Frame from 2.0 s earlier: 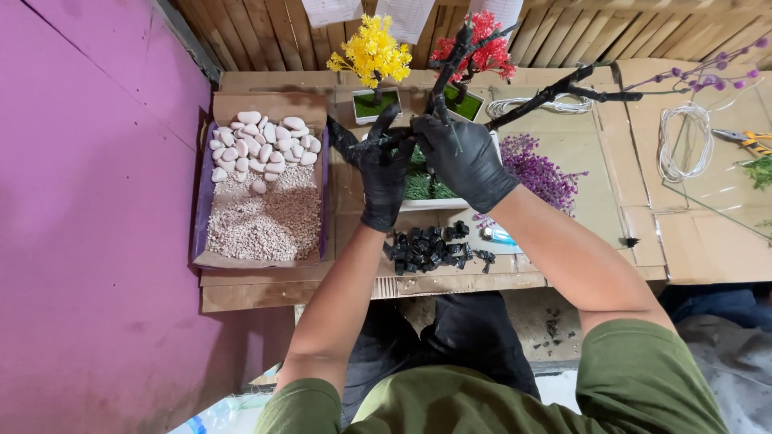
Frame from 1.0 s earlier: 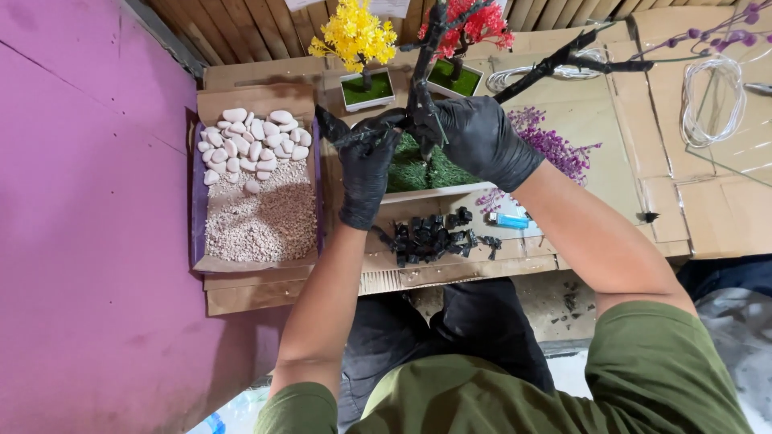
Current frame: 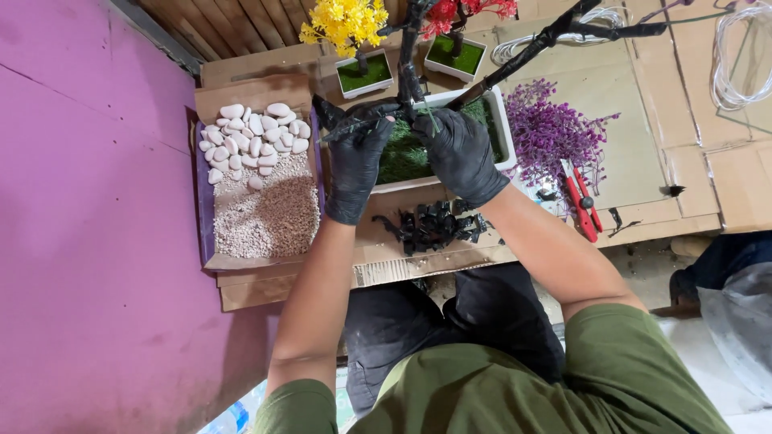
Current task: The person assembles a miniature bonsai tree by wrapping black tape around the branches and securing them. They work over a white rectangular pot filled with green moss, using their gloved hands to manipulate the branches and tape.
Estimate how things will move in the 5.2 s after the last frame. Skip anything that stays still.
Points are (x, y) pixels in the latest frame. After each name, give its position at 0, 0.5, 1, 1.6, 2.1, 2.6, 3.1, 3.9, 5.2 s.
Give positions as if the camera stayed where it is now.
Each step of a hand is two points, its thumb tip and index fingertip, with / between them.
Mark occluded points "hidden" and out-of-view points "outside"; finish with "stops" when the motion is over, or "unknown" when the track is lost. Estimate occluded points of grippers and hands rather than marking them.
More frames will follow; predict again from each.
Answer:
left hand: (395, 119)/(389, 114) (398, 118)/(383, 98) (392, 122)/(379, 99) (365, 106)/(379, 103) (383, 99)/(379, 102) (384, 97)/(375, 109) (386, 107)/(379, 108) (390, 96)/(372, 104) (396, 119)/(386, 112)
right hand: (420, 125)/(415, 118) (400, 135)/(400, 130) (392, 129)/(393, 125) (387, 129)/(389, 120) (386, 142)/(389, 110) (376, 148)/(380, 110) (400, 148)/(395, 116) (390, 117)/(388, 94) (383, 109)/(381, 98)

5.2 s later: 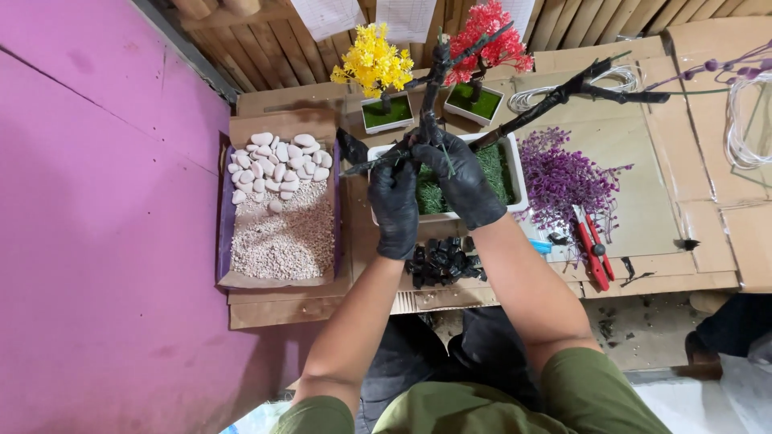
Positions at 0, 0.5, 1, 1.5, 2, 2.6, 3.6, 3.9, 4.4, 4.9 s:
blue lighter: (539, 246) (539, 246) (539, 246) (539, 246) (529, 242) (548, 227) (466, 181) (434, 163) (431, 166) (406, 199)
left hand: (416, 158)/(407, 150) (423, 154)/(413, 147) (426, 154)/(415, 146) (423, 154)/(417, 146) (419, 153)/(414, 149) (423, 154)/(417, 146) (421, 149)/(419, 140) (421, 151)/(418, 142) (418, 149)/(417, 141) (415, 155)/(415, 147)
right hand: (405, 149)/(404, 138) (440, 153)/(447, 126) (415, 153)/(412, 141) (437, 201)/(438, 193) (538, 254)/(538, 233) (538, 244)/(548, 225) (429, 163)/(443, 161) (423, 164)/(439, 157) (413, 172)/(436, 167) (405, 202)/(405, 163)

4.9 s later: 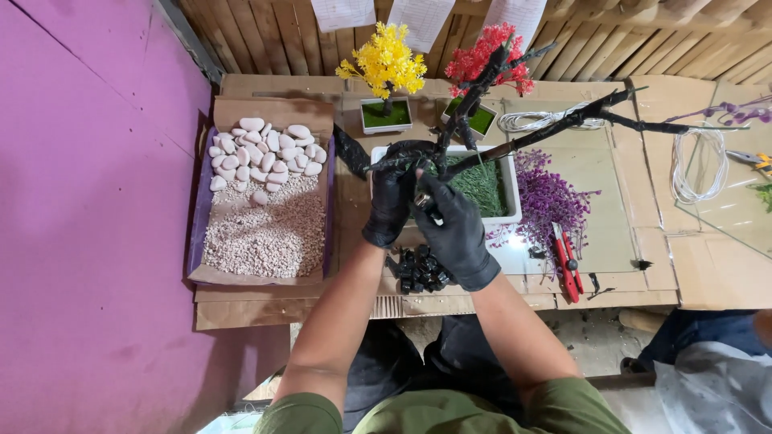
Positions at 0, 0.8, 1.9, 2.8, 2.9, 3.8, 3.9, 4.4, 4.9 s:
blue lighter: (423, 201) hidden (438, 167) (427, 197) (427, 193) (428, 208) (430, 207) (422, 232) (530, 260)
left hand: (429, 158)/(429, 151) (432, 154)/(429, 144) (433, 155)/(433, 149) (427, 165)/(425, 161) (426, 164)/(427, 160) (431, 154)/(423, 145) (416, 161)/(406, 152) (414, 182)/(411, 167) (412, 180)/(418, 167)
right hand: (417, 204)/(424, 165) (446, 174)/(447, 167) (421, 169)/(441, 167) (412, 208)/(425, 168) (414, 207)/(429, 164) (414, 214)/(416, 203) (416, 214)/(419, 210) (411, 240)/(421, 224) (512, 260)/(521, 245)

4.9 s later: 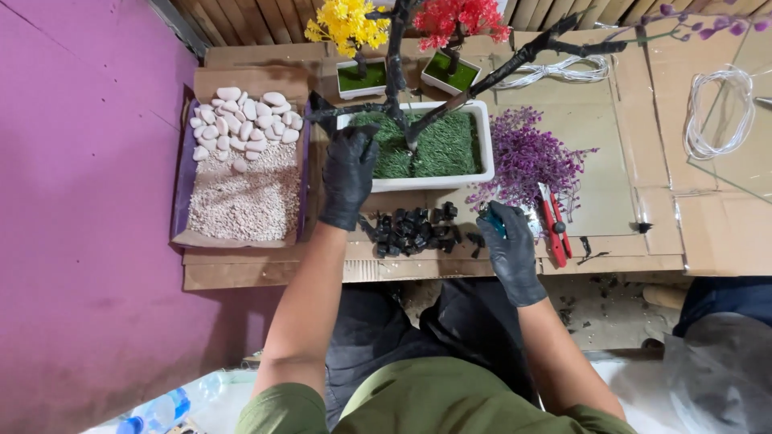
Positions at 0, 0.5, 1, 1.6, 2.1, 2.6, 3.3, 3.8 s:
blue lighter: (493, 221) (493, 224) (491, 215) (488, 227) (472, 217) hidden hidden (480, 220)
small black tape scrap: (475, 242) (475, 242) (475, 242) (475, 242) hidden hidden hidden (457, 236)
left hand: (374, 141)/(378, 128) (378, 144)/(376, 133) (372, 146)/(377, 135) (371, 144)/(373, 135) (370, 141)/(370, 132) (372, 141)/(372, 130) (373, 141)/(369, 132) (450, 244)/(453, 219)
right hand: (478, 222)/(489, 206) (491, 230)/(490, 210) (490, 220)/(490, 205) (488, 230)/(486, 216) (469, 223)/(474, 211) (450, 221)/(450, 202) (453, 208)/(454, 204) (466, 241)/(465, 235)

